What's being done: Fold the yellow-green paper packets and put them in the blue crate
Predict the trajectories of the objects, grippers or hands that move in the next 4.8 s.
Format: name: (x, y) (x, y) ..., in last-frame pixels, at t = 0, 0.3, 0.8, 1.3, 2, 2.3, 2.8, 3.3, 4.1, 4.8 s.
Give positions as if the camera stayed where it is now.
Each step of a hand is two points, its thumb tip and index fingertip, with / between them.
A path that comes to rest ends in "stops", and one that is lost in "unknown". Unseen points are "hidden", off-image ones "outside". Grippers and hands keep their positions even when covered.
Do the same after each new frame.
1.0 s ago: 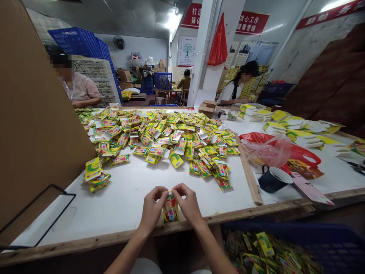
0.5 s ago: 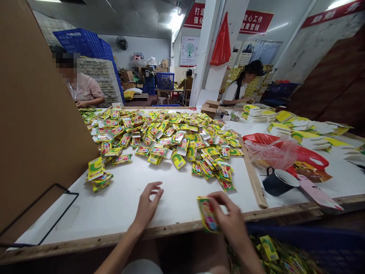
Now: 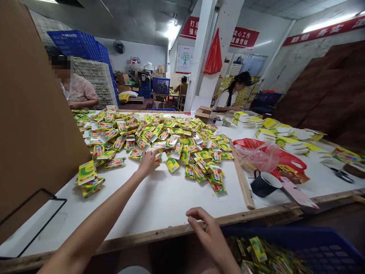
yellow-green paper packet: (154, 159) (171, 200) (168, 211) (166, 213) (234, 228) hidden hidden hidden hidden hidden
yellow-green paper packet: (86, 173) (86, 173) (86, 173) (86, 173) (86, 173) (94, 169) (114, 166) (159, 199) (162, 210) (160, 211)
yellow-green paper packet: (94, 183) (94, 183) (94, 183) (94, 183) (94, 183) (102, 180) (127, 186) stops
left hand: (160, 166)/(160, 152) (175, 205)/(166, 191) (165, 203)/(167, 200) (165, 200)/(165, 198) (118, 186)/(115, 180) (101, 174)/(92, 171) (110, 172)/(114, 163) (157, 194)/(154, 184) (161, 202)/(160, 194) (159, 201)/(160, 199)
right hand: (191, 215)/(188, 215) (179, 202)/(182, 198) (174, 199)/(172, 197) (170, 197)/(169, 198) (232, 207)/(229, 204) (222, 213)/(219, 208) (186, 213)/(183, 213) (170, 201)/(170, 195) (168, 197)/(167, 193) (164, 197)/(163, 199)

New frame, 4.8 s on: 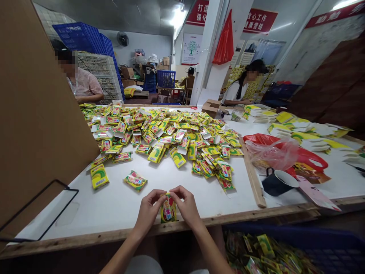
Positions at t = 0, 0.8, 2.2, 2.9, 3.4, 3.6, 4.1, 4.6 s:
yellow-green paper packet: (135, 180) (151, 184) (175, 207) (175, 209) hidden hidden hidden hidden
yellow-green paper packet: (99, 177) (99, 177) (99, 177) (99, 177) (97, 175) (116, 176) (176, 206) (180, 208)
left hand: (166, 196)/(167, 193) (152, 183)/(151, 179) (174, 194)/(173, 193) (174, 200)/(175, 197) (115, 176)/(105, 171) (122, 181)/(117, 177) (170, 201)/(164, 189) (174, 200)/(178, 194)
right hand: (171, 192)/(170, 194) (197, 203)/(195, 200) (178, 192)/(177, 191) (178, 196)/(176, 197) unknown

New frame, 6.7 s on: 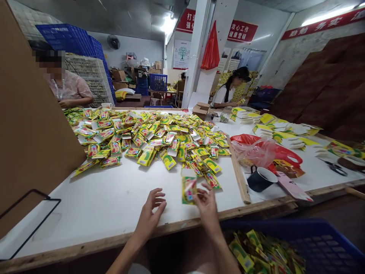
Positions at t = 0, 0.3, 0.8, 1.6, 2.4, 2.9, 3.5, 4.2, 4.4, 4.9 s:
yellow-green paper packet: (189, 189) (166, 206) (162, 208) (161, 211) hidden hidden hidden hidden hidden hidden
yellow-green paper packet: (212, 180) (212, 180) (212, 180) (212, 180) (210, 182) (163, 202) (159, 209) (157, 211) (192, 216) hidden
yellow-green paper packet: hidden hidden hidden hidden hidden (155, 186) (155, 186) (155, 186) (156, 187) (166, 206)
left hand: (165, 202)/(162, 191) (164, 206)/(161, 190) (158, 203)/(161, 196) (159, 201)/(161, 199) (157, 203)/(157, 201) (163, 205)/(159, 190) (158, 202)/(158, 192) (158, 201)/(161, 200) (159, 194)/(162, 184) (168, 203)/(166, 193)
right hand: (196, 194)/(203, 185) (174, 205)/(173, 193) (169, 196)/(167, 196) (165, 197)/(164, 199) (207, 189)/(214, 183) (175, 199)/(178, 185) (168, 195)/(165, 189) (165, 200)/(163, 200) (197, 203)/(194, 202) (172, 199)/(174, 192)

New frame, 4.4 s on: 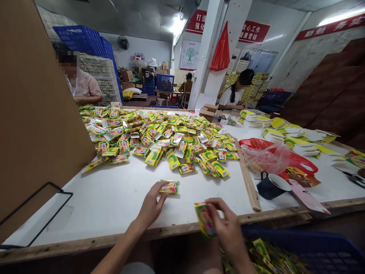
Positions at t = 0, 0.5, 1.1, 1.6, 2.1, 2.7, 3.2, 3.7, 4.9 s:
yellow-green paper packet: (169, 187) (179, 207) (177, 210) (177, 211) (242, 231) hidden hidden hidden hidden
yellow-green paper packet: (153, 156) (153, 156) (153, 156) (153, 156) (155, 155) (169, 195) (165, 209) (165, 212) hidden
yellow-green paper packet: hidden (159, 159) (159, 159) (159, 159) (161, 156) (190, 204) (190, 204) (190, 204) (173, 200)
left hand: (168, 194)/(171, 184) (177, 203)/(174, 193) (174, 200)/(176, 198) (173, 201)/(175, 199) (161, 163)/(154, 154) (163, 196)/(158, 186) (162, 202)/(163, 200) (164, 199)/(164, 198) (176, 199)/(174, 200)
right hand: (208, 206)/(204, 205) (181, 200)/(183, 193) (179, 199)/(176, 198) (179, 197)/(177, 198) (238, 216)/(237, 212) (175, 197)/(177, 189) (171, 198)/(168, 199) (168, 197)/(167, 198) (183, 203)/(180, 198)

